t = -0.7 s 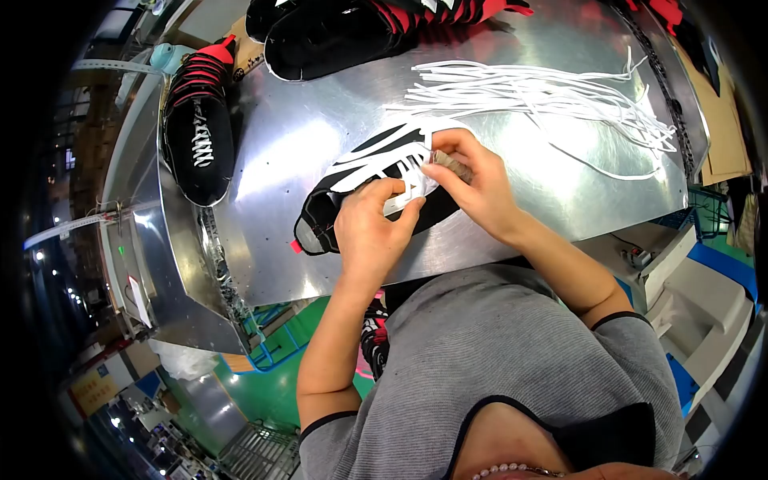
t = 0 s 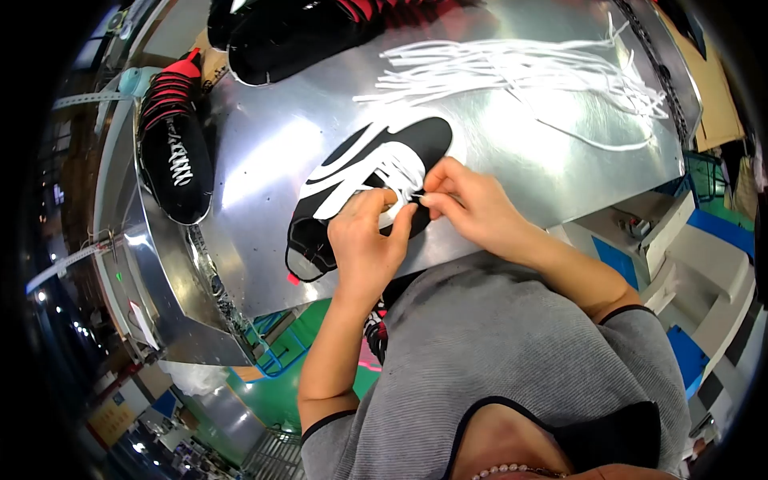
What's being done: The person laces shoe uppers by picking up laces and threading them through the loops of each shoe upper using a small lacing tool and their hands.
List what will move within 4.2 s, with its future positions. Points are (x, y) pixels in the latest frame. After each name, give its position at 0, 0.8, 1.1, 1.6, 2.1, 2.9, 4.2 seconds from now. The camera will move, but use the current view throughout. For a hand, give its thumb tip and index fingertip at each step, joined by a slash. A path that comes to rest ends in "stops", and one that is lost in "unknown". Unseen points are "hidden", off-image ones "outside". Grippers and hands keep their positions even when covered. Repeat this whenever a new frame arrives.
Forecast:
black and white shoe upper: (366, 192) (365, 218) (375, 210) (372, 222) (370, 216) (375, 220) (376, 205)
small lacing tool: (430, 198) (397, 208) (400, 198) (405, 177) (424, 187) (444, 172) (443, 218)
white shoelace: (397, 178) (401, 231) (399, 221) (398, 215) (401, 211) (408, 216) (403, 194)
left hand: (411, 206)/(394, 202) (393, 240)/(393, 238) (402, 237)/(395, 235) (377, 210)/(337, 180) (385, 203)/(355, 185) (384, 218)/(359, 187) (383, 241)/(372, 229)
right hand: (429, 195)/(434, 192) (411, 221)/(396, 206) (385, 59)/(366, 47) (385, 197)/(382, 190) (406, 195)/(412, 181) (427, 190)/(423, 171) (421, 231)/(424, 224)

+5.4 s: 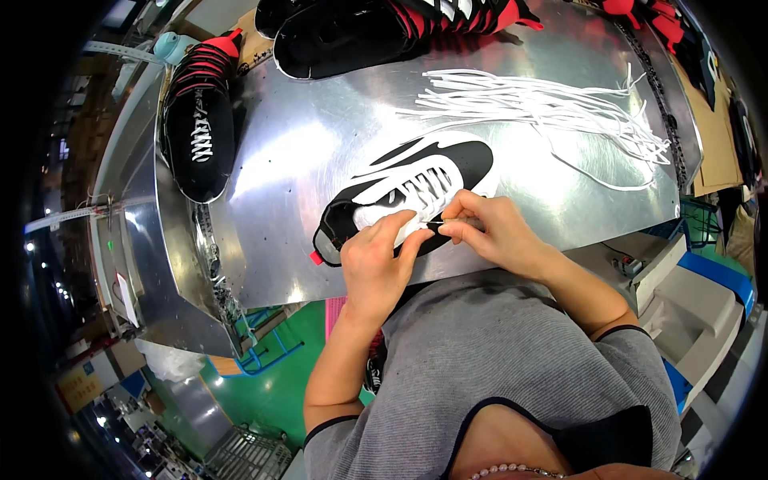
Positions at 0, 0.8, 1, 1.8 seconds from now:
black and white shoe upper: (403, 198) (407, 222) (409, 224) (193, 129)
small lacing tool: (454, 223) (462, 169) (480, 176) (433, 173)
white shoelace: (425, 194) (438, 215) (441, 213) (190, 146)
left hand: (423, 232)/(409, 217) (420, 266)/(406, 243) (370, 289)/(339, 278) (227, 96)/(203, 92)
right hand: (445, 228)/(454, 222) (443, 169)/(447, 157) (455, 177)/(457, 157) (407, 188)/(403, 181)

